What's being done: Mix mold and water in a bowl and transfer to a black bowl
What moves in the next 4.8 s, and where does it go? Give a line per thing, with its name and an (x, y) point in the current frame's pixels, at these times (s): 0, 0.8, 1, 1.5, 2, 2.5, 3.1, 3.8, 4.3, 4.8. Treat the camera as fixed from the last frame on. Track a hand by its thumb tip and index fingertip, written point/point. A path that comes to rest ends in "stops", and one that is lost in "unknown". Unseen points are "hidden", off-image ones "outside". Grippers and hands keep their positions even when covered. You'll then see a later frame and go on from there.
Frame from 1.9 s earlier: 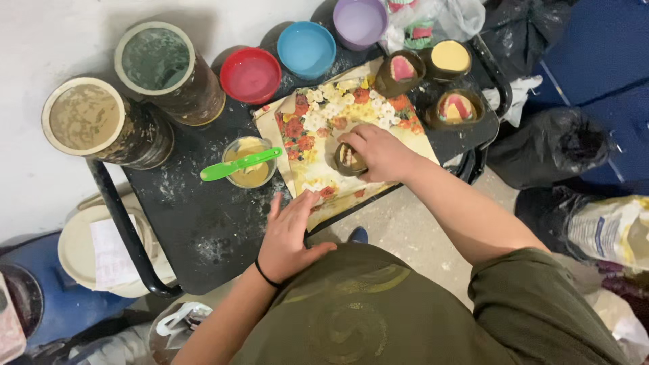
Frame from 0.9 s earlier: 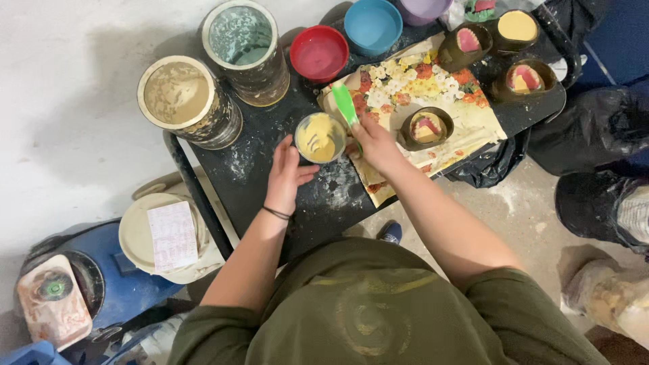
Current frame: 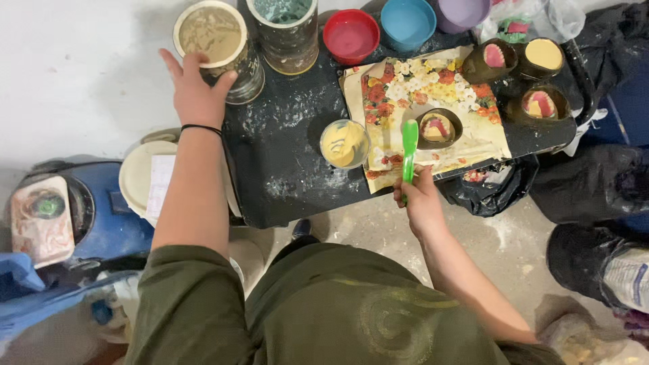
green plastic spatula: (409, 160) (271, 132) (277, 130) (296, 149) (335, 142) (350, 147) (294, 157) (322, 143) (349, 146) (287, 149)
white-rimmed canister of beige powder: (218, 49) (261, 137) (264, 131) (268, 133) (274, 133) (270, 132) (271, 138) (273, 136) (269, 131) (271, 140)
left hand: (232, 75)/(208, 67) (260, 177)/(251, 158) (269, 173)/(261, 150) (278, 177)/(270, 152) (281, 178)/(274, 154) (277, 173)/(267, 151) (283, 184)/(274, 160) (284, 180)/(276, 158) (275, 170)/(264, 149) (283, 186)/(275, 164)
right hand: (403, 185)/(408, 176) (288, 149)/(283, 139) (288, 144)/(289, 133) (315, 146)/(314, 146) (362, 140)/(360, 138) (371, 169)/(364, 159) (298, 158)/(301, 154) (346, 143)/(345, 141) (366, 167)/(359, 161) (290, 153)/(287, 145)

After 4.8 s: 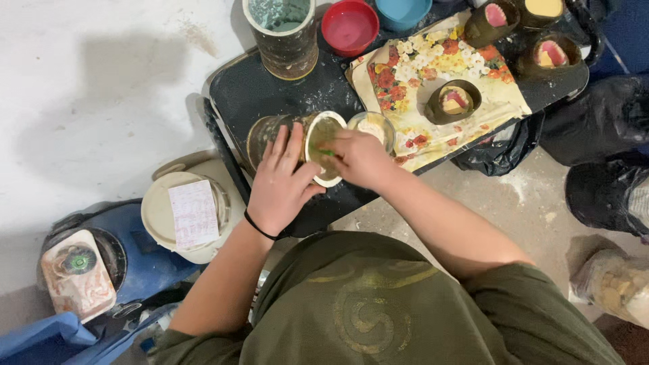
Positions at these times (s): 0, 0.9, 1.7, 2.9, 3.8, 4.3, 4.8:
green plastic spatula: (327, 152) (378, 133) (402, 139) (345, 152) (406, 133) (397, 139) (391, 148)
white-rimmed canister of beige powder: (302, 147) (302, 141) (300, 140) (303, 146) (286, 133) (230, 85) (229, 85)
left hand: (324, 189)/(315, 169) (324, 182)/(312, 162) (319, 180)/(306, 161) (327, 185)/(316, 165) (297, 168)/(275, 157) (245, 109)/(221, 105) (345, 139)/(342, 123)
right hand: (325, 155)/(320, 149) (404, 131)/(400, 128) (409, 147)/(404, 139) (359, 146)/(356, 143) (412, 138)/(411, 129) (402, 139)/(401, 137) (392, 138)/(393, 142)

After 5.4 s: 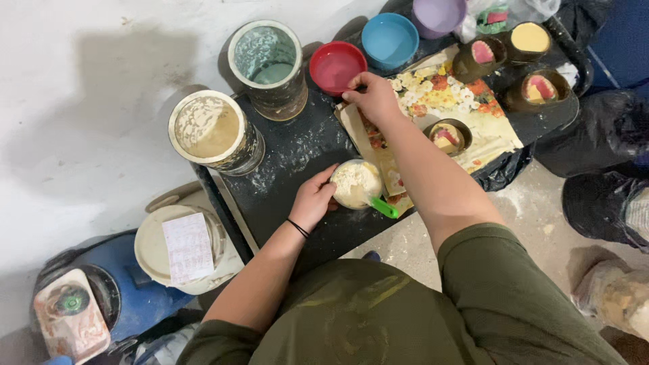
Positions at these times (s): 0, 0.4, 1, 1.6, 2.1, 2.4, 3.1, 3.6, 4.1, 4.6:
green plastic spatula: (378, 204) (378, 204) (378, 204) (378, 204) (378, 204) (378, 204) (378, 204) (378, 204) (396, 184) (382, 196)
red plastic bowl: (338, 68) (385, 112) (408, 166) (409, 168) (410, 165) (409, 163) (340, 67) stops
left hand: (334, 183)/(336, 166) (334, 184)/(337, 164) (334, 181)/(337, 161) (333, 180)/(337, 161) (333, 181)/(337, 162) (333, 181)/(337, 162) (326, 195)/(321, 171) (352, 217)/(335, 159) (366, 213)/(354, 162) (369, 213)/(352, 163)
right hand: (345, 97)/(349, 88) (388, 148)/(400, 133) (414, 192)/(425, 179) (417, 194)/(427, 182) (421, 190)/(429, 179) (418, 188)/(427, 176) (345, 93)/(351, 91) (383, 158)/(370, 115) (387, 187)/(380, 179) (373, 209)/(366, 200)

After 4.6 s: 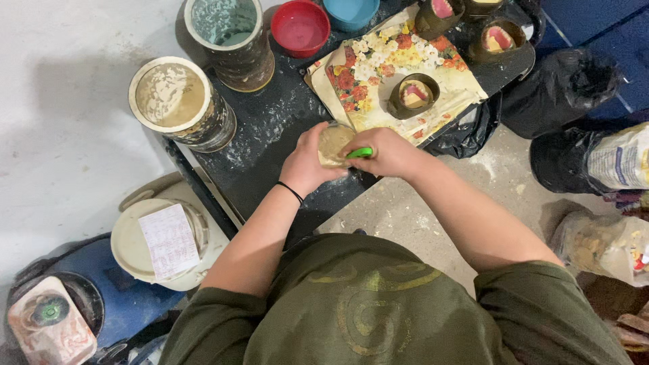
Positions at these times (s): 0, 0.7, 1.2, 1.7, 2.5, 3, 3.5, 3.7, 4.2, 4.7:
green plastic spatula: (358, 153) (354, 144) (361, 144) (365, 134) (356, 145) (356, 148) (363, 147) (348, 137) (349, 133) (355, 129)
right hand: (350, 165)/(342, 156) (341, 159)/(341, 148) (352, 156)/(349, 147) (351, 144)/(349, 139) (346, 159)/(344, 147) (346, 161)/(344, 150) (352, 160)/(350, 148) (333, 152)/(330, 142) (336, 144)/(335, 139) (343, 136)/(341, 132)

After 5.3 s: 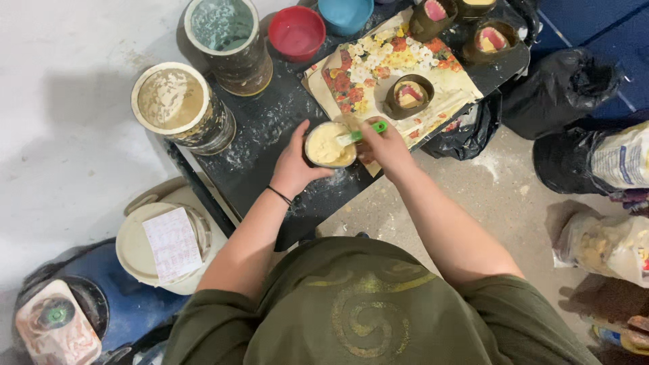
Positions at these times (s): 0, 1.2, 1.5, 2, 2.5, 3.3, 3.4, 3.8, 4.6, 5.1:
green plastic spatula: (363, 133) (352, 122) (349, 118) (342, 122) hidden hidden hidden hidden hidden (355, 143)
small mixing bowl with yellow plaster: (331, 146) (334, 140) (331, 137) (327, 134) (328, 134) (328, 135) (331, 135) (338, 136) (346, 135) (344, 133)
left hand: (333, 174)/(306, 121) (307, 123)/(323, 109) (306, 122)/(320, 110) (298, 118)/(315, 107) (301, 117)/(319, 108) (299, 119)/(317, 113) (307, 117)/(322, 112) (313, 113)/(331, 110) (322, 113)/(339, 109) (322, 112)/(335, 109)
right hand: (364, 125)/(363, 124) (368, 105)/(363, 110) (376, 122)/(377, 127) (364, 121)/(374, 127) (355, 134)/(356, 140) (371, 134)/(378, 144) (358, 130)/(362, 143) (370, 113)/(379, 122) (377, 119)/(380, 130) (377, 135)/(381, 148)

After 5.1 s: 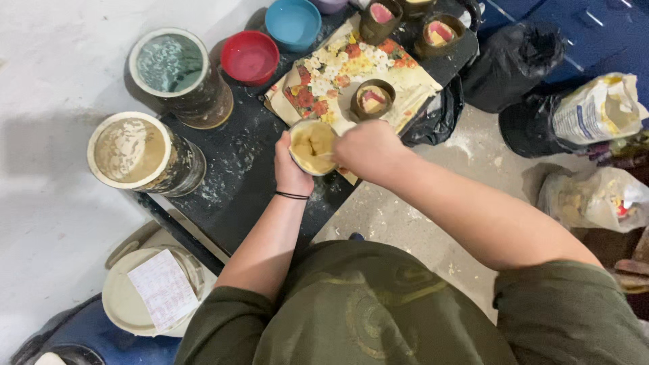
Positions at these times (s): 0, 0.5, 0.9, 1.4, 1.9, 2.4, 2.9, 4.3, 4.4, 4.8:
green plastic spatula: (329, 157) (330, 155) (331, 153) (338, 149) (346, 146) (354, 142) (392, 146) (340, 128) (352, 115) (351, 142)
small mixing bowl with yellow plaster: (315, 147) (320, 147) (318, 146) (322, 147) (329, 148) (322, 147) (321, 143) (351, 150) (351, 143) (337, 133)
left hand: (289, 130)/(302, 124) (295, 129)/(308, 125) (295, 128)/(305, 124) (298, 129)/(309, 125) (303, 128)/(317, 127) (290, 132)/(308, 128) (290, 125)/(307, 118) (331, 122)/(341, 122) (331, 125)/(331, 126) (314, 121)/(317, 107)
right hand: (348, 145)/(355, 157) (363, 133)/(376, 144) (352, 147)/(358, 159) (361, 134)/(371, 152) (346, 134)/(363, 136) (362, 143)/(365, 135) (411, 148)/(403, 145) (352, 103)/(360, 111) (383, 102)/(366, 102) (358, 145)/(373, 144)

